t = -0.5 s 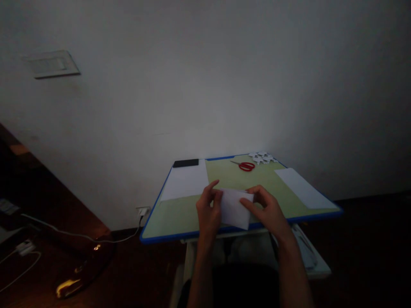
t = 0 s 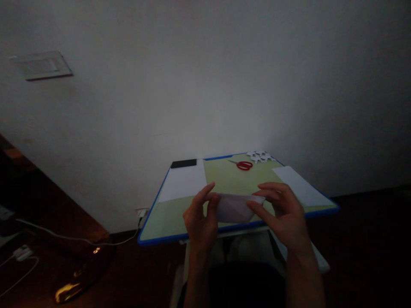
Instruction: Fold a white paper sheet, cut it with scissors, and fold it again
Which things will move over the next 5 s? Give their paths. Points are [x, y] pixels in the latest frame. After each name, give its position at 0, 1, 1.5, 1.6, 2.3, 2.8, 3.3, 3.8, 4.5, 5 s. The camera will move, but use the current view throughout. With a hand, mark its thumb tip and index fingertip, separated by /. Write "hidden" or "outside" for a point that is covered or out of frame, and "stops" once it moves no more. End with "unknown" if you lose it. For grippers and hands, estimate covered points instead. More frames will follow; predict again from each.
folded white paper sheet: [236, 208] [232, 206] [232, 207] [233, 209] [237, 200] [242, 196] [235, 194] [236, 196] [233, 196] [229, 195]
left hand: [215, 196]/[213, 185] [212, 195]/[215, 193] [212, 195]/[214, 196] [211, 194]/[213, 195] [221, 196]/[219, 186] [225, 196]/[224, 185] [219, 195]/[216, 185] [219, 196]/[218, 187] [215, 195]/[213, 187] [212, 195]/[211, 186]
right hand: [250, 202]/[260, 189] [250, 195]/[250, 195] [252, 195]/[251, 195] [247, 196]/[248, 184] [244, 191]/[246, 195] [247, 188]/[249, 187] [237, 196]/[236, 192] [250, 188]/[249, 204] [243, 195]/[242, 204] [237, 204]/[237, 210]

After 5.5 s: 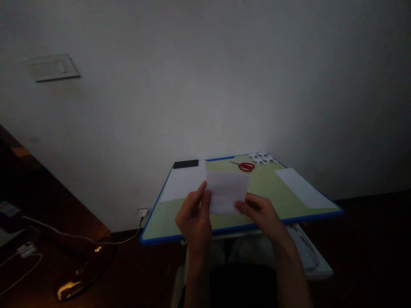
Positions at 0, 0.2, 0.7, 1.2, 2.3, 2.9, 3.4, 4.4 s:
folded white paper sheet: [227, 192] [223, 191] [233, 180] [226, 179] [219, 177] [221, 180] [234, 168] [236, 176]
left hand: [210, 191]/[206, 183] [207, 191]/[202, 183] [215, 191]/[209, 187] [205, 189]/[200, 186] [200, 190]/[194, 189] [201, 190]/[193, 186] [233, 198]/[234, 204] [228, 202]/[225, 213]
right hand: [234, 202]/[232, 206] [231, 202]/[230, 208] [237, 192]/[237, 200] [231, 192]/[230, 201] [232, 189]/[229, 191] [230, 191]/[234, 202] [236, 188]/[238, 203] [256, 183]/[250, 186]

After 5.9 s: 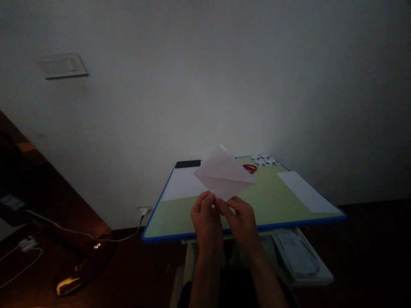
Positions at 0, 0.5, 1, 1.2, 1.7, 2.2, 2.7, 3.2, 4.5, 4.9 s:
folded white paper sheet: [223, 175] [226, 175] [217, 180] [216, 179] [204, 183] [205, 187] [227, 182] [215, 185] [214, 178] [221, 173]
left hand: [214, 194]/[214, 196] [218, 194]/[218, 195] [207, 192]/[214, 190] [205, 191]/[210, 189] [188, 192]/[195, 190] [168, 196]/[168, 199] [200, 190]/[207, 195] [197, 194]/[198, 199] [207, 195]/[205, 198] [220, 194]/[216, 196]
right hand: [216, 201]/[212, 211] [217, 200]/[211, 208] [209, 202]/[208, 218] [208, 202]/[208, 219] [201, 209]/[198, 223] [205, 211]/[200, 219] [227, 204]/[222, 209] [214, 210]/[210, 221] [232, 194]/[232, 205] [227, 191]/[228, 194]

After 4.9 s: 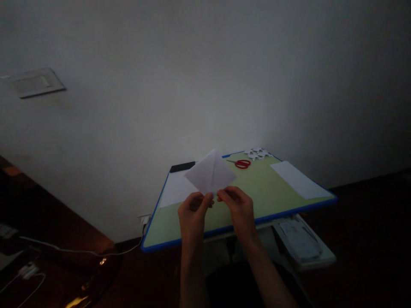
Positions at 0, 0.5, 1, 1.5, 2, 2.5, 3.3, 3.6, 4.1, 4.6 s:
folded white paper sheet: [211, 174] [215, 178] [212, 180] [219, 181] [224, 180] [225, 182] [212, 188] [220, 191] [214, 193] [210, 192]
left hand: [212, 195]/[209, 197] [223, 200]/[222, 210] [218, 201]/[217, 212] [222, 201]/[219, 212] [223, 200]/[224, 204] [214, 195]/[219, 192] [220, 196]/[216, 193] [212, 196]/[210, 197] [210, 193]/[208, 198] [207, 190]/[208, 189]
right hand: [219, 191]/[221, 193] [230, 190]/[231, 193] [254, 184]/[255, 185] [232, 186]/[228, 192] [240, 182]/[235, 187] [241, 182]/[237, 189] [234, 184]/[239, 175] [226, 191]/[237, 175] [228, 192]/[224, 190] [231, 188]/[232, 186]

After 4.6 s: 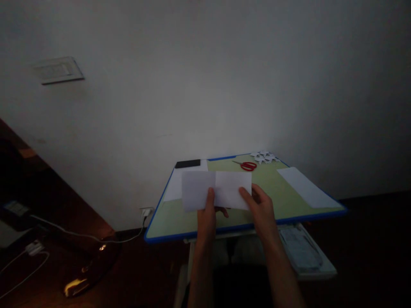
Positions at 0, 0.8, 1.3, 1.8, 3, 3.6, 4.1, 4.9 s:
folded white paper sheet: [216, 190] [231, 212] [238, 216] [229, 219] [229, 215] [230, 218] stops
left hand: [214, 188]/[214, 187] [214, 199]/[217, 188] [212, 191]/[218, 197] [224, 197]/[224, 195] [225, 201]/[224, 195] [222, 199]/[223, 197] [218, 197]/[218, 194] [224, 203]/[224, 198]
right hand: [239, 188]/[239, 186] [244, 191]/[247, 189] [250, 183]/[249, 185] [229, 192]/[229, 191] [227, 198]/[231, 190] [232, 196]/[230, 192] [238, 196]/[233, 192] [228, 202]/[230, 194]

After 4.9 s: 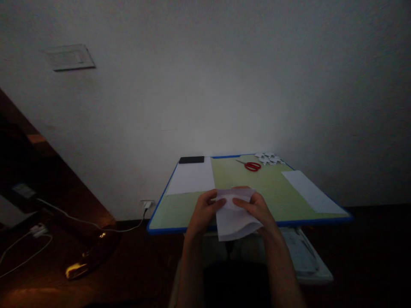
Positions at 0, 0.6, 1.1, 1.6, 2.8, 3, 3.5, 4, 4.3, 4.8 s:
folded white paper sheet: [236, 214] [235, 214] [232, 218] [236, 216] [234, 214] [230, 213] [236, 225] [243, 225] stops
left hand: [229, 200]/[228, 195] [226, 198]/[227, 192] [224, 194]/[225, 192] [216, 186]/[227, 189] [227, 194]/[223, 193] [224, 192]/[217, 184] [235, 207]/[233, 197] [234, 207]/[230, 197] [234, 205]/[231, 198] [231, 200]/[232, 196]
right hand: [232, 200]/[234, 192] [235, 198]/[233, 193] [232, 197]/[235, 194] [244, 205]/[231, 191] [237, 193]/[240, 182] [237, 193]/[242, 180] [236, 206]/[234, 191] [244, 207]/[241, 203] stops

